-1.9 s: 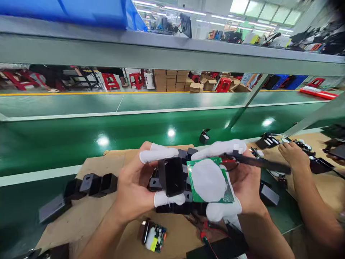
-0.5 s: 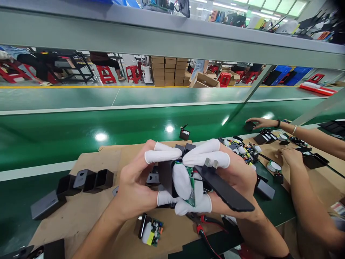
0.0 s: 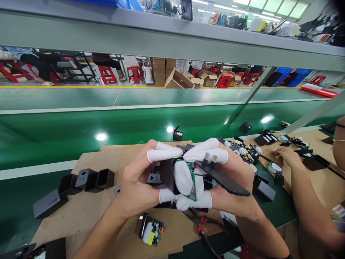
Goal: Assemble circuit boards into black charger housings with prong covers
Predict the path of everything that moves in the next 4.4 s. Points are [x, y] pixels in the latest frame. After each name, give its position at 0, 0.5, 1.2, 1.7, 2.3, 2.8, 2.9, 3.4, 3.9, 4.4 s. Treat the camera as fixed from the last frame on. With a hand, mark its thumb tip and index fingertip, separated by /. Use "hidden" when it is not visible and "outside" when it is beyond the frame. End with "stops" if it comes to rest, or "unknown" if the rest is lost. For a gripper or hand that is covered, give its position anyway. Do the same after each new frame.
black charger housing: [168, 175] [168, 174] [162, 171] [172, 159] [181, 160] [181, 166] [180, 167] outside outside outside
green circuit board with prong cover: [185, 178] [183, 178] [169, 136] [177, 133] hidden hidden hidden hidden outside outside
left hand: [186, 199]/[180, 154] [183, 194]/[179, 154] [134, 157]/[178, 157] [157, 146]/[158, 144] [179, 174]/[170, 151] [177, 176]/[168, 153] [174, 175]/[171, 156] outside outside outside
right hand: [178, 208]/[187, 163] [174, 201]/[184, 167] [179, 193]/[181, 145] [185, 177]/[185, 140] [192, 151]/[181, 142] [190, 157]/[182, 144] [188, 156]/[182, 144] outside outside outside

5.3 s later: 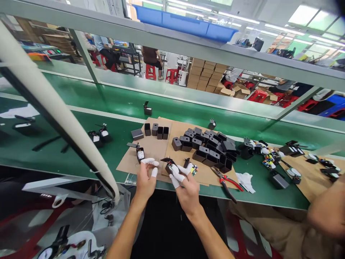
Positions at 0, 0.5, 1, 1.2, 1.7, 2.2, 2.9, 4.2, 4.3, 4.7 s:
right hand: [174, 175]/[170, 169] [174, 176]/[169, 171] [173, 175]/[169, 171] [173, 174]/[174, 164] [173, 174]/[174, 166] [172, 174]/[171, 166] [172, 174]/[168, 165] [173, 173]/[176, 160] [172, 173]/[173, 161] [172, 173]/[173, 164]

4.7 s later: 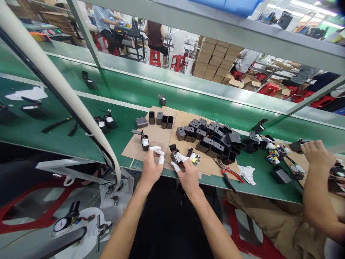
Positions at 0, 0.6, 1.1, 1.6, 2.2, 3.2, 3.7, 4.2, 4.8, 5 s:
black charger housing: [176, 158] [176, 157] [176, 157] [176, 157] [176, 157] [187, 160] [187, 162] [180, 158] [179, 157] [178, 155]
right hand: [175, 162]/[176, 153] [175, 163]/[179, 153] [175, 163]/[178, 155] [175, 162]/[175, 154] [176, 163]/[173, 156] [192, 161]/[186, 153] [194, 162]/[184, 156] [180, 163]/[182, 157] [180, 163]/[179, 155] [180, 162]/[178, 154]

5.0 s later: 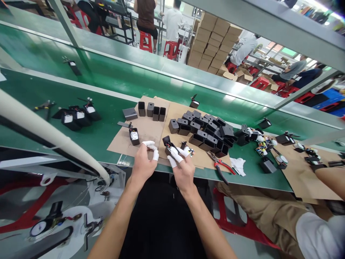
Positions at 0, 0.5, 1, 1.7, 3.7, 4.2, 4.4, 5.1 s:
black charger housing: [171, 150] [169, 150] [191, 128] [234, 84] [153, 64] stops
green circuit board with prong cover: [170, 147] [169, 146] [194, 123] [249, 75] [154, 59] stops
left hand: [155, 150]/[154, 144] [155, 148]/[154, 144] [163, 151]/[159, 142] [161, 153]/[156, 144] unknown

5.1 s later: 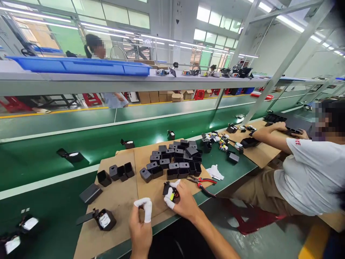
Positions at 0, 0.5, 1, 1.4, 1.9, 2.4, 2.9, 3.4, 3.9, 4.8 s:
circuit board with yellow transformer and prong cover: [172, 194] [177, 194] [171, 201] [170, 202] [169, 202] [173, 196] stops
black charger with board and open prong cover: [106, 220] [106, 220] [106, 220] [106, 220] [105, 224] [117, 221] [133, 220] [164, 228] [161, 242] [165, 244]
red-handled pliers: [199, 182] [199, 182] [199, 182] [199, 182] [199, 182] [200, 183] [201, 184] [210, 213] [202, 221] [202, 229]
left hand: [150, 203]/[149, 202] [147, 204]/[148, 205] [150, 204]/[149, 206] [113, 225]/[94, 235] [115, 225]/[109, 222] [127, 220]/[105, 221] [146, 215]/[137, 209] [163, 230]/[165, 219] [155, 241]/[161, 227] [162, 238]/[169, 224]
right hand: [168, 199]/[168, 190] [175, 194]/[172, 194] [167, 205]/[167, 193] [167, 205]/[167, 193] [167, 205]/[167, 193] [190, 191]/[192, 183] [206, 190]/[207, 192] [219, 220]/[224, 225] [213, 227]/[215, 232] [214, 235]/[221, 241]

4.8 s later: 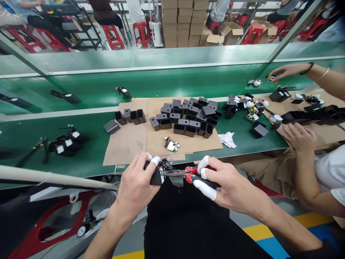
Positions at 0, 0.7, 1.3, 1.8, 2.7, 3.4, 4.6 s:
black charger with board and open prong cover: [155, 173] [162, 167] [168, 157] [168, 153] [169, 186] [168, 189] [158, 177]
red-handled pliers: [189, 174] [187, 169] [186, 158] [187, 153] [196, 182] [196, 184] [205, 163]
left hand: [153, 169]/[160, 162] [154, 166]/[162, 160] [165, 155]/[167, 152] [165, 153]/[166, 149] [158, 181]/[166, 179] [157, 185]/[165, 182] [167, 173]/[158, 175]
right hand: [197, 182]/[202, 187] [190, 177]/[193, 172] [189, 158]/[193, 159] [193, 153]/[192, 153] [209, 179]/[206, 179] [211, 182]/[207, 185] [217, 165]/[215, 171]

